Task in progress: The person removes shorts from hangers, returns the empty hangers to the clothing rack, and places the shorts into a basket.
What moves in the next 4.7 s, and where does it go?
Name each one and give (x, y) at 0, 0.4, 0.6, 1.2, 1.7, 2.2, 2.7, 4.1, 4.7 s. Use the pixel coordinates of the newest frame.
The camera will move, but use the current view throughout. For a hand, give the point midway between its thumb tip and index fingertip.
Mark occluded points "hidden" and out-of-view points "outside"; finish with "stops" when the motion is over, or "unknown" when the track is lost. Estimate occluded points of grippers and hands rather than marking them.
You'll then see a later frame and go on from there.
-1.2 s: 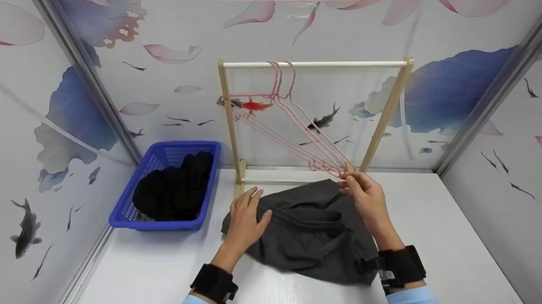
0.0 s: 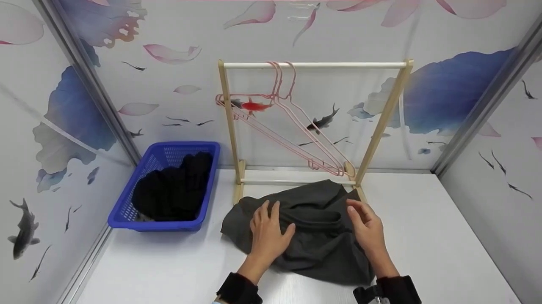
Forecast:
dark gray shorts: (305, 231) (305, 231) (305, 231) (304, 232) (302, 231) (300, 235) (292, 234) (282, 238) (273, 231)
left hand: (290, 212) (294, 217) (296, 217) (302, 224) (303, 232) (296, 233) (282, 233) (265, 218) (258, 213)
right hand: (352, 204) (350, 205) (350, 204) (349, 208) (347, 209) (344, 211) (337, 214) (332, 222) (325, 221)

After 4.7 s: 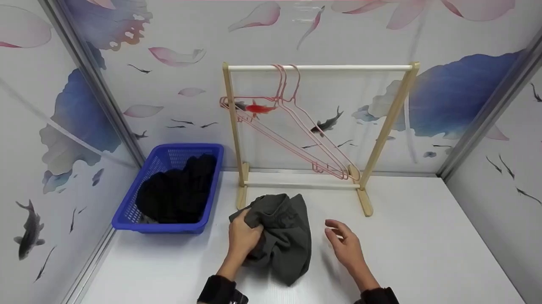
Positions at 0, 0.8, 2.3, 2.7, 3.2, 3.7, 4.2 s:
dark gray shorts: (276, 235) (257, 217) (199, 176) (180, 167) (169, 164) (176, 172) (178, 177)
left hand: (262, 216) (244, 212) (188, 176) (170, 167) (158, 163) (160, 164) (172, 171)
right hand: (329, 224) (324, 225) (323, 210) (318, 208) (314, 205) stops

